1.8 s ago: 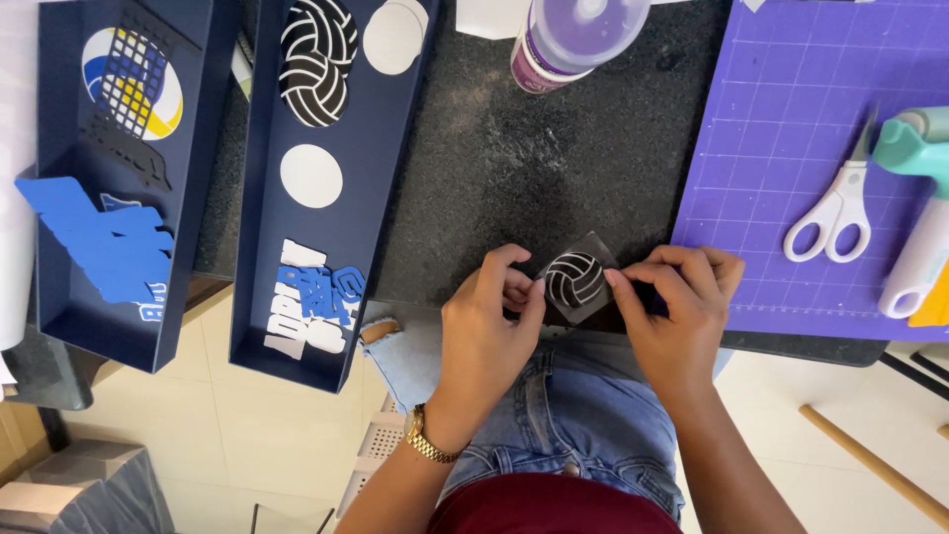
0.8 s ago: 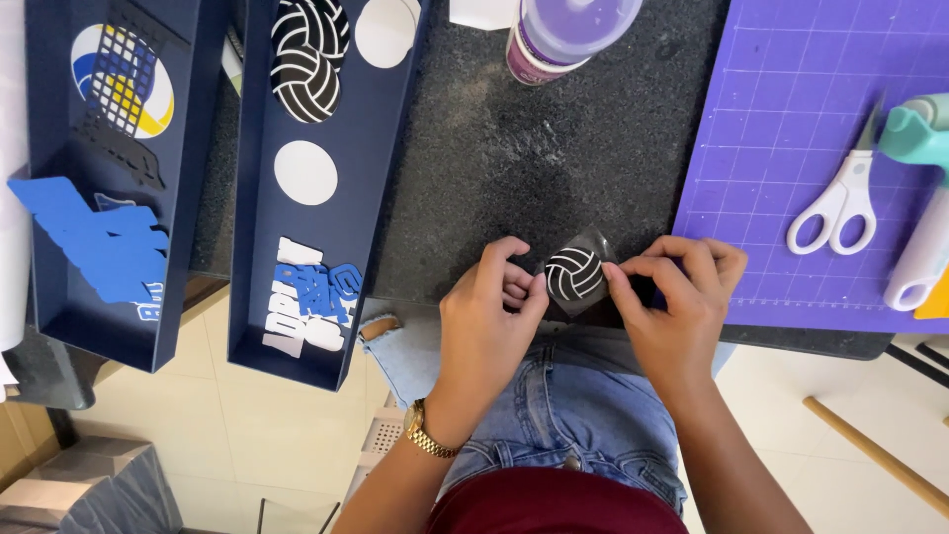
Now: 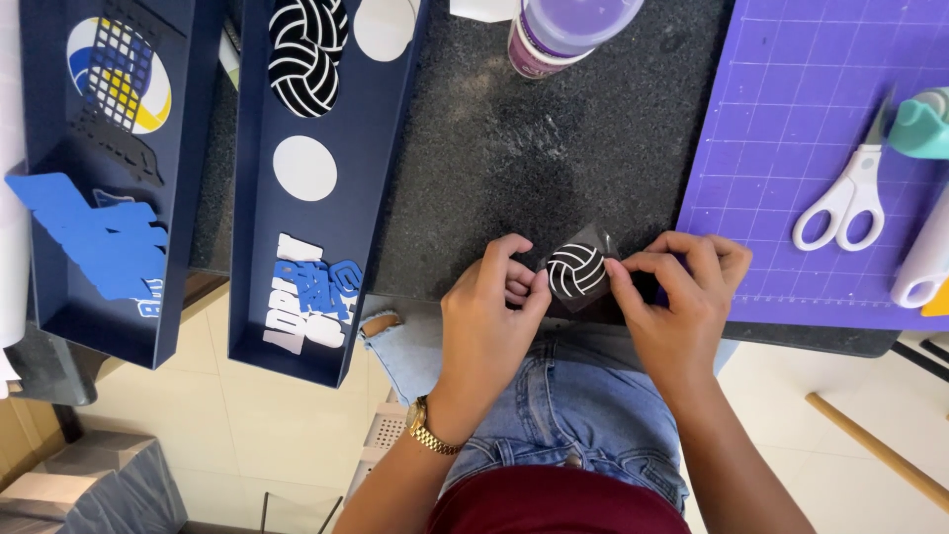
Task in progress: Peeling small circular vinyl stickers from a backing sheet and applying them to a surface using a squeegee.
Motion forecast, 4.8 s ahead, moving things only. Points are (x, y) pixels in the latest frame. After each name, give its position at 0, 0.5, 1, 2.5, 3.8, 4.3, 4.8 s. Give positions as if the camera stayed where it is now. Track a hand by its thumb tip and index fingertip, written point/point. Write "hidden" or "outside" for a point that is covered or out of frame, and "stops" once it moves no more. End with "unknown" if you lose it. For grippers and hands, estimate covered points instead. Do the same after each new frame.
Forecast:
black and white volleyball sticker: (575, 270) (574, 270) (589, 273) (555, 254) stops
clear transfer tape square: (581, 267) (581, 267) (592, 269) (557, 237) stops
orange squeegee with black edge: (939, 300) (939, 300) (939, 300) (939, 300) (586, 261) (570, 210) (560, 225)
left hand: (538, 273)/(531, 250) (539, 275)/(529, 250) (536, 299)/(540, 285) (552, 402)/(513, 307) (569, 346)/(559, 296) (557, 341)/(557, 297) (548, 339)/(556, 293)
right hand: (613, 249)/(625, 266) (615, 251)/(626, 266) (621, 273)/(638, 286) (591, 254)/(606, 253) (582, 274)/(604, 203) (560, 219)/(576, 154) (549, 234)/(561, 177)

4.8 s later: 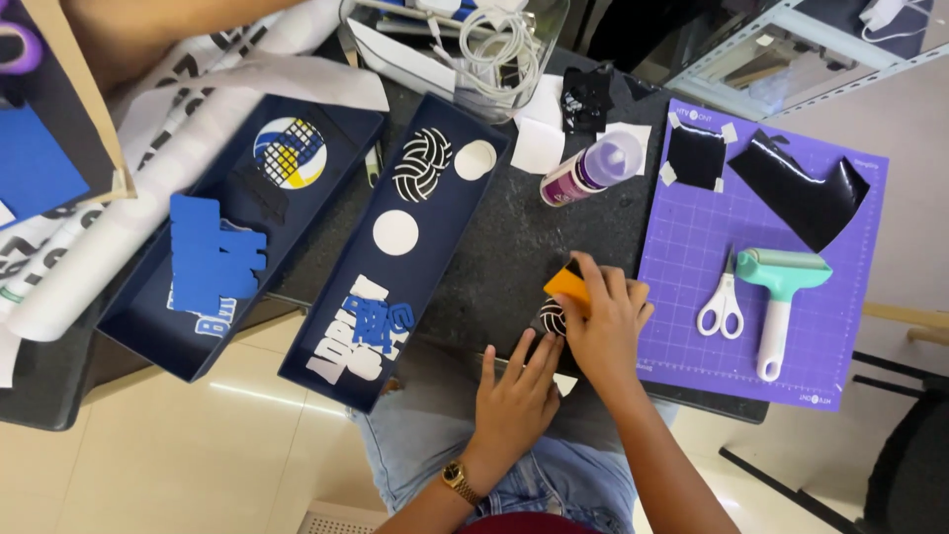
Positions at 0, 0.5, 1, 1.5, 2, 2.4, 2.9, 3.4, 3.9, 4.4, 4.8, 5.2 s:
orange squeegee with black edge: (569, 288) (572, 288) (758, 348) (732, 377) (724, 382) (729, 381) (739, 387) (706, 372) (556, 316) (557, 286) (566, 276) (563, 283)
left hand: (548, 381)/(561, 339) (549, 386)/(561, 343) (558, 290)/(562, 274) (568, 304)/(571, 293) (556, 296)/(560, 289) (575, 307)/(581, 297) (570, 291)/(578, 307) (554, 294)/(550, 291) (520, 320)/(523, 315) (525, 349)/(521, 341) stops
right hand: (561, 294)/(572, 258) (562, 294)/(577, 258) (726, 334)/(791, 311) (712, 370)/(750, 340) (704, 375)/(740, 343) (707, 373)/(743, 345) (718, 379)/(756, 352) (685, 368)/(724, 336) (538, 320)/(558, 284) (540, 290)/(567, 255) (550, 275)/(575, 245) (544, 287)/(572, 251)

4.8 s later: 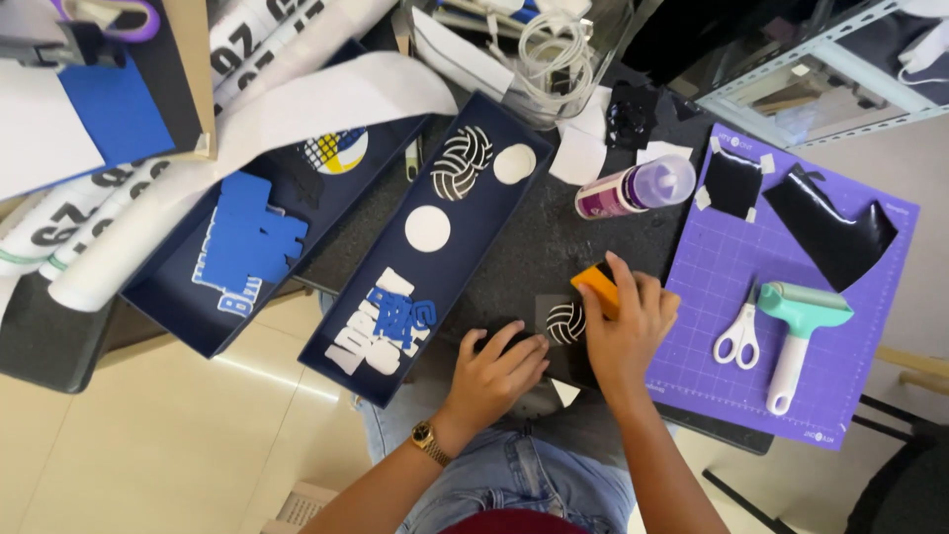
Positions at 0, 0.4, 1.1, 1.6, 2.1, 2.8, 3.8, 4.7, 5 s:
orange squeegee with black edge: (598, 288) (594, 294) (592, 323) (585, 327) (584, 329) (576, 323) (587, 299) (710, 339) (710, 339)
left hand: (547, 355)/(544, 349) (545, 357)/(545, 348) (542, 358)/(556, 337) (541, 359)/(558, 335) (540, 356)/(557, 334) (543, 357)/(553, 336) (546, 358)/(557, 338) (559, 347)/(541, 301) (557, 347)/(539, 300)
right hand: (580, 284)/(609, 257) (573, 296)/(606, 264) (574, 326)/(600, 294) (570, 337)/(585, 303) (574, 338)/(584, 305) (561, 328)/(578, 291) (570, 304)/(595, 269) (604, 310)/(606, 289) (585, 300)/(586, 296)

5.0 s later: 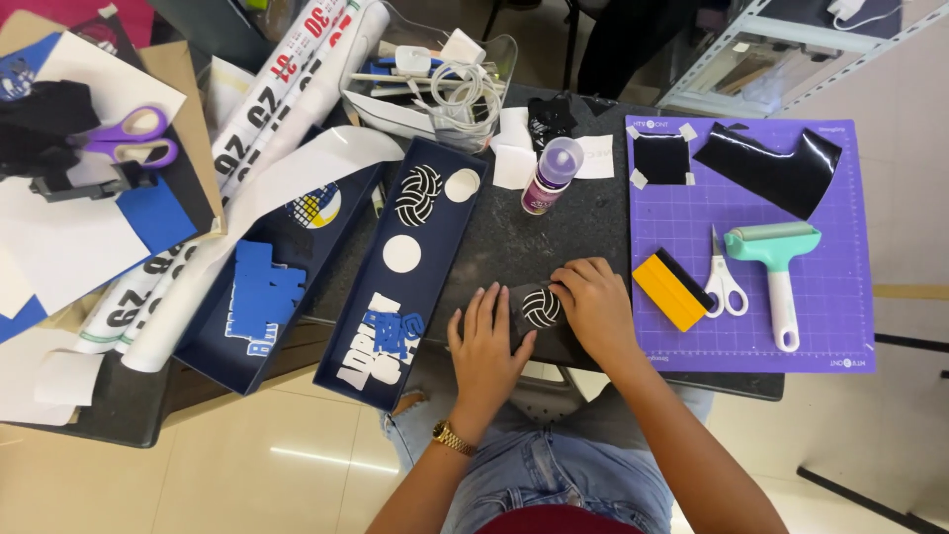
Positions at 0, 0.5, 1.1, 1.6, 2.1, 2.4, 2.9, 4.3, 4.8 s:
black and white volleyball sticker: (541, 307) (545, 303) (543, 326) (587, 344) (575, 345) (566, 349) (577, 357) (609, 350) (634, 342)
clear transfer tape square: (535, 306) (541, 302) (542, 327) (581, 325) (579, 340) (569, 344) (579, 344) (567, 343) (535, 343)
left hand: (534, 330)/(506, 291) (529, 335)/(503, 289) (533, 328)/(531, 325) (558, 346)/(569, 355) (577, 369)/(590, 365) (573, 374)/(587, 372) (574, 365)/(581, 365) (538, 357)/(547, 360) (505, 348)/(514, 351)
right hand: (554, 285)/(553, 281) (559, 283)/(557, 286) (554, 332)/(551, 325) (568, 380)/(591, 376) (585, 375)/(591, 357) (588, 379)/(589, 363) (600, 362)/(602, 371) (644, 348)/(644, 352) (667, 342)/(671, 344)

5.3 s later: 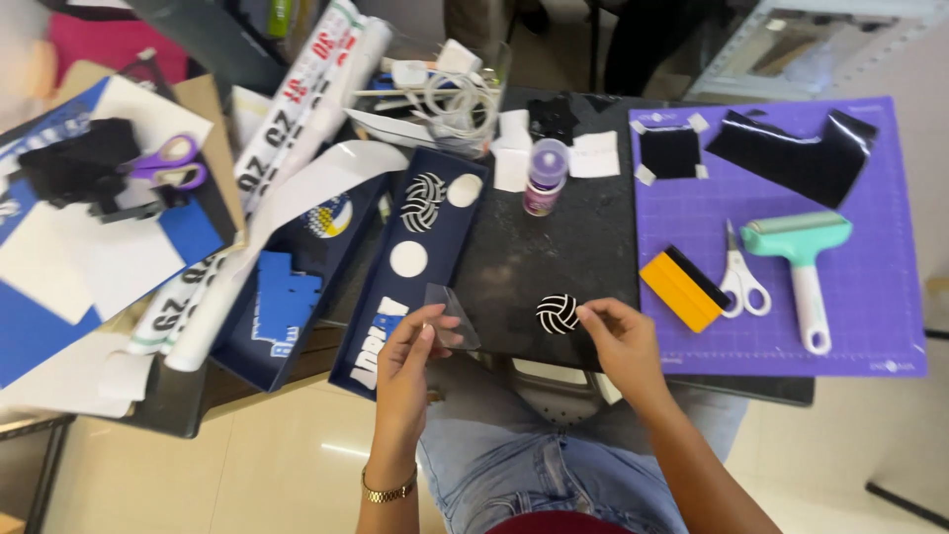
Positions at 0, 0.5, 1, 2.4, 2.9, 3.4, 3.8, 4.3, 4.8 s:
black and white volleyball sticker: (558, 313) (418, 221) (414, 214) stops
clear transfer tape square: (451, 319) (343, 357) (340, 341) (556, 353) (556, 353) (556, 353) (556, 353) (556, 353) hidden
bunch of black and white volleyball stickers: (423, 202) (423, 202) (423, 202) (423, 202) (423, 202) (423, 202) (428, 208) (410, 215) (378, 270)
left hand: (428, 326)/(443, 310) (321, 373)/(329, 351) (314, 360)/(322, 332) (426, 265)/(403, 248) (427, 236)/(422, 172) (424, 237)/(421, 185) (421, 230)/(416, 204) (410, 222)/(402, 193) (378, 261)/(369, 243)
right hand: (581, 310)/(580, 318) (429, 215)/(438, 209) (376, 283)/(376, 267) (553, 392)/(556, 372) (594, 365)/(600, 348) (601, 369)/(606, 353) (609, 369)/(611, 357) (553, 290)/(548, 286) (419, 216)/(423, 203)

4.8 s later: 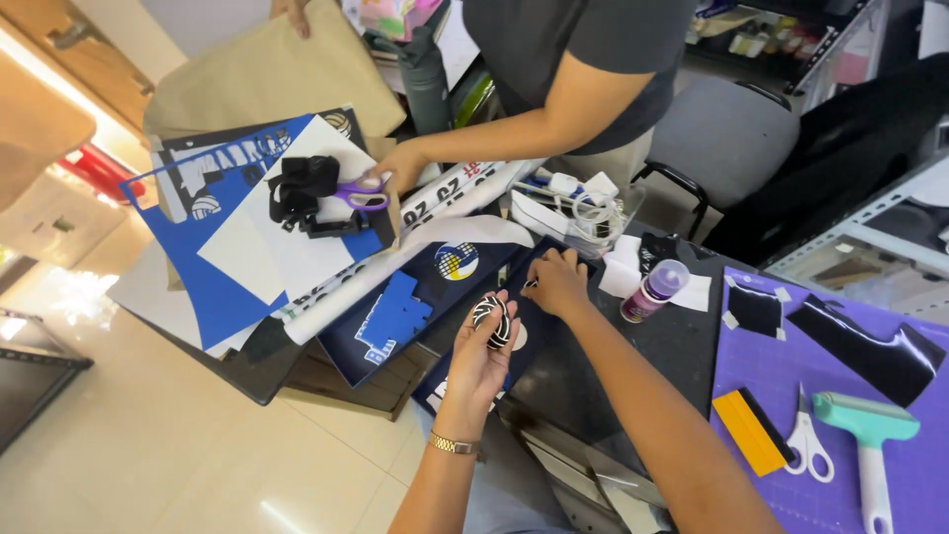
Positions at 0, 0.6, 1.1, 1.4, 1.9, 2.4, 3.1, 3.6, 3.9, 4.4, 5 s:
black and white volleyball sticker: (528, 288) (528, 288) (528, 288) (528, 288) (532, 288) (532, 343) (569, 327) (594, 329) (584, 335) (595, 335) hidden
bunch of black and white volleyball stickers: (492, 319) (441, 344) (454, 335) (455, 334) (477, 335) (509, 321) (545, 346) (558, 341) (557, 343) (564, 346) (555, 358)
left hand: (498, 311)/(493, 295) (438, 340)/(437, 332) (445, 337)/(444, 326) (443, 340)/(443, 320) (462, 342)/(466, 321) (493, 330)/(496, 308) (540, 346)/(544, 318) (552, 341)/(559, 333) (556, 341)/(557, 325) (559, 346)/(559, 330) (543, 344)/(558, 336)
right hand: (525, 292)/(532, 283) (510, 336)/(509, 323) (529, 301)/(523, 301) (516, 313)/(521, 307) (530, 294)/(536, 281) (537, 348)/(537, 356) (586, 330)/(585, 325) (610, 331)/(609, 329) (596, 339)/(598, 335) (612, 332)/(611, 330) (564, 369)/(560, 357)

